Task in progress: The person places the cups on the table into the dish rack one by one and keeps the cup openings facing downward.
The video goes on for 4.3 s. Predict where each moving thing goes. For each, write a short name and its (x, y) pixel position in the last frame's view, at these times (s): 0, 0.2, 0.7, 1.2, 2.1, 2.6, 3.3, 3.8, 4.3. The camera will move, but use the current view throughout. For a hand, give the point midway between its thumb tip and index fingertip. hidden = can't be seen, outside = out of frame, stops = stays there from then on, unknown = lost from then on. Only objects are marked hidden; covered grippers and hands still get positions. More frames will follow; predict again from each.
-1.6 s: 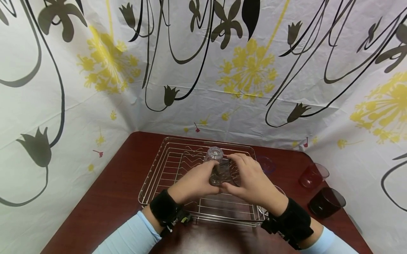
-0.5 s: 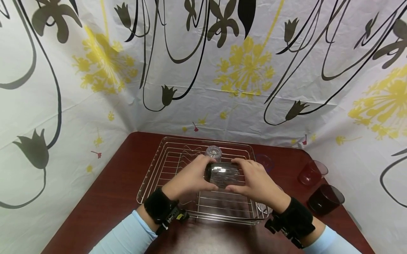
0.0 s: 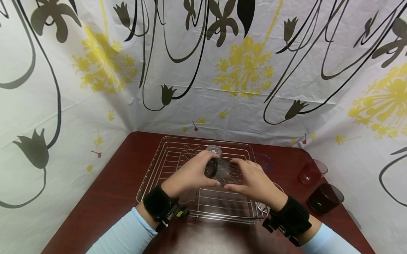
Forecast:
smoky gray cup: (223, 171) (223, 171) (223, 171) (226, 173) (233, 167) (235, 163) (238, 161) stops
left hand: (222, 171) (223, 170) (227, 170) (232, 169) (241, 165) (242, 162) (244, 161) (244, 161) (243, 158)
right hand: (230, 175) (229, 175) (229, 176) (242, 173) (264, 162) (265, 163) (273, 168) unknown

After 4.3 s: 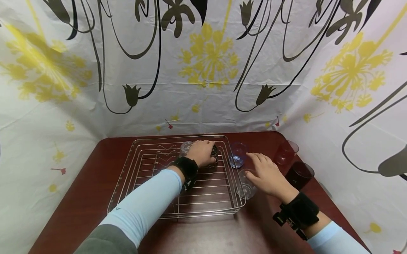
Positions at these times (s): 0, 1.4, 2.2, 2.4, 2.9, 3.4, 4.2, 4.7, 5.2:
smoky gray cup: (214, 153) (196, 155) stops
clear plastic cup: (247, 187) (247, 187) (238, 185) (238, 185) (242, 183) (245, 179) (239, 167) (221, 169) (202, 172)
left hand: (217, 151) (195, 164) unknown
right hand: (249, 163) (243, 178) (240, 181) (240, 181) (245, 177) (248, 171) (244, 159) (227, 161) (209, 165)

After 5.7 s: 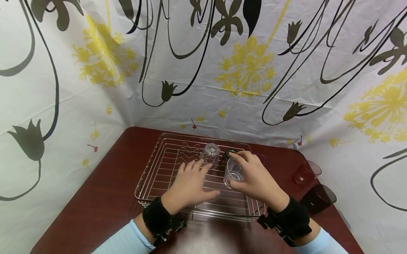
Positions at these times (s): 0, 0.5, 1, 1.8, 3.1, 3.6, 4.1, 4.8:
clear plastic cup: (233, 174) (226, 176) (220, 181) (219, 182) (221, 181) (222, 179) (223, 181) (219, 186)
left hand: (218, 179) (219, 180) (220, 183) (220, 184) (218, 182) (223, 179) (229, 182) (227, 184)
right hand: (232, 168) (224, 171) (217, 176) (218, 180) (227, 182) (228, 183) (228, 188) (236, 183)

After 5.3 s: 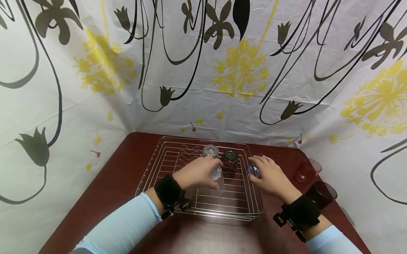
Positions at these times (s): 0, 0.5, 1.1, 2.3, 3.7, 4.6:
clear plastic cup: (215, 179) (211, 177) (211, 176) (210, 177) (207, 177) (207, 177)
left hand: (222, 179) (219, 174) (220, 174) (220, 173) (213, 163) (208, 174)

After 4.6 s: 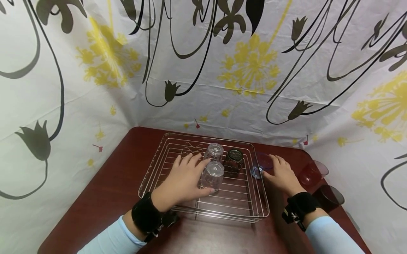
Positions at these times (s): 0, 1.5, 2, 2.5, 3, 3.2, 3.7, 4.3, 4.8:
translucent blue cup: (261, 167) (259, 166) (262, 170) (266, 172) (277, 169) (277, 166) (267, 163) (249, 169) (228, 178)
left hand: (214, 175) (211, 181) (210, 182) (211, 180) (213, 176) (213, 176) (214, 178) (217, 179) (220, 183)
right hand: (269, 164) (262, 161) (265, 164) (268, 167) (277, 163) (278, 159) (268, 157) (247, 166) (227, 175)

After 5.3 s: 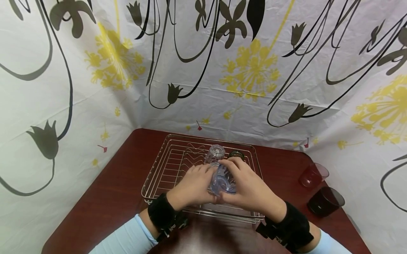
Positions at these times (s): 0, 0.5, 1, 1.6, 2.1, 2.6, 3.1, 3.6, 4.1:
translucent blue cup: (222, 181) (221, 181) (222, 180) (222, 178) (224, 178) (225, 178) (227, 178) (231, 180) (237, 178)
left hand: (221, 183) (221, 184) (219, 183) (219, 179) (222, 177) (226, 176) (231, 176) (237, 177) (243, 176)
right hand: (222, 179) (221, 180) (224, 180) (229, 181) (230, 179) (231, 181) (232, 182) (249, 179) (266, 167)

